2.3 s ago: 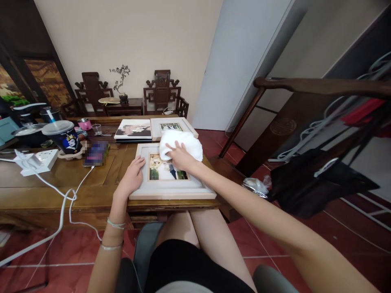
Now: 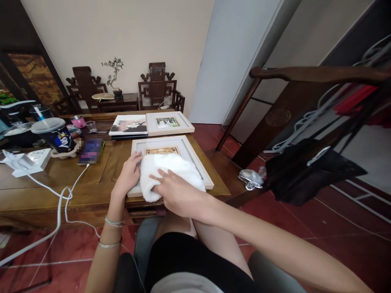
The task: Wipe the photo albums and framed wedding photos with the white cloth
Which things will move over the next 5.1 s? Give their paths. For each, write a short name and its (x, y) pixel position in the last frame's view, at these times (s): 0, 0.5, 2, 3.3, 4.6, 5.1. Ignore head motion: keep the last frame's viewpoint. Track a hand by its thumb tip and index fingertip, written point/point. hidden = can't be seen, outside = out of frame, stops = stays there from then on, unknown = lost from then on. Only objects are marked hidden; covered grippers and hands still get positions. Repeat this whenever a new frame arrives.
white fluffy cloth: (170, 173) (203, 155) (195, 164) (176, 139) hidden (181, 141)
left hand: (137, 166)/(147, 158) (138, 167)/(148, 160) (136, 166)/(145, 159) (136, 167)/(146, 159) (143, 160)/(144, 153) (140, 164)/(145, 158)
right hand: (167, 195)/(156, 195) (206, 169)/(192, 171) (205, 180)/(187, 182) (172, 153)/(161, 151) unknown

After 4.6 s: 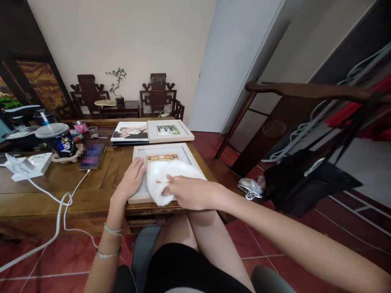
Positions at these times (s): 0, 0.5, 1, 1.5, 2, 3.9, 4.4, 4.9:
white fluffy cloth: hidden (183, 148) (177, 179) (163, 150) (201, 157) (208, 127) stops
framed wedding photo with golden background: (167, 171) (167, 171) (166, 170) (167, 170) (163, 171) hidden hidden (182, 126)
framed wedding photo with green garden: (167, 130) (167, 130) (167, 130) (167, 130) (167, 130) (170, 126) (182, 116) (166, 147)
left hand: (144, 167)/(146, 159) (141, 170)/(147, 164) (142, 170)/(146, 165) (138, 167)/(139, 156) (143, 167)/(134, 161) (163, 132)/(162, 137) (163, 127)/(163, 128) (143, 168)/(141, 168)

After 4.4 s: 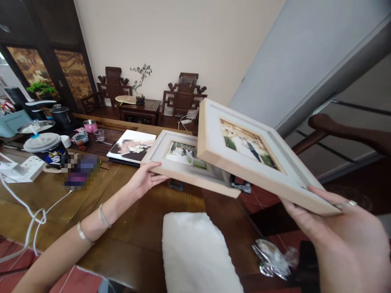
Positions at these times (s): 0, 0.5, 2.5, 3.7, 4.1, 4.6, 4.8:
white fluffy cloth: (197, 255) (197, 255) (213, 269) (269, 279) (185, 212) (187, 179) (150, 167)
framed wedding photo with golden background: hidden (192, 158) (176, 153) stops
framed wedding photo with green garden: (188, 156) (148, 207) (139, 205) (149, 210) (152, 207) stops
left hand: (160, 164)/(162, 162) (109, 230)/(108, 226) (100, 224)/(102, 207) (116, 240)/(114, 238) (119, 221)/(109, 217) (125, 201)/(136, 187) (123, 200)/(137, 189)

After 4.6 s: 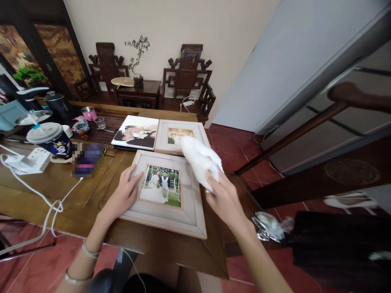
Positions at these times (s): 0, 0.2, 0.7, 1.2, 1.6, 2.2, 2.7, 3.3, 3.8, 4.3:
white fluffy cloth: (202, 161) (160, 151) (191, 161) (198, 169) (203, 213) (201, 214) (170, 210) (190, 169) (186, 213) (185, 180)
right hand: (211, 189)/(191, 173) (174, 167)/(148, 163) (198, 174)/(175, 168) (201, 189)/(181, 177) (214, 246)/(180, 224) (204, 238)/(180, 217) (164, 231)/(150, 213) (187, 183)/(174, 170) (185, 234)/(164, 212) (178, 195)/(165, 182)

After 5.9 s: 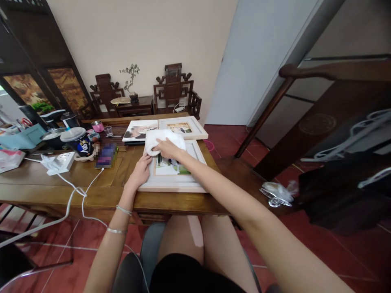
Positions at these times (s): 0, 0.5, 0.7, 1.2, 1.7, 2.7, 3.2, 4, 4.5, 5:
white fluffy cloth: (164, 142) (190, 150) (205, 154) (201, 145) (210, 167) (212, 173) (192, 175) (199, 154) (190, 158) (191, 160)

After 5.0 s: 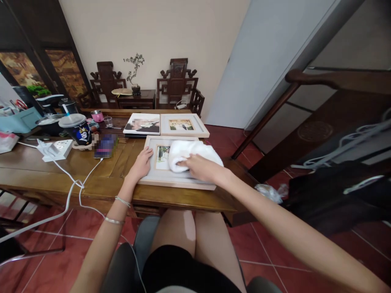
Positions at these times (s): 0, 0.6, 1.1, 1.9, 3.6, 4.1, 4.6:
white fluffy cloth: (192, 155) (185, 137) (186, 170) (170, 158) (181, 169) (176, 168) hidden
left hand: (148, 160)/(156, 152) (147, 159)/(155, 152) (147, 159)/(156, 152) (153, 150)/(153, 144) (150, 156)/(156, 151) (152, 159)/(157, 150) (149, 162)/(156, 152)
right hand: (194, 168)/(177, 165) (183, 151)/(170, 144) (189, 179)/(170, 181) (173, 171)/(153, 171) (180, 182)/(163, 184) (174, 183)/(161, 187) unknown

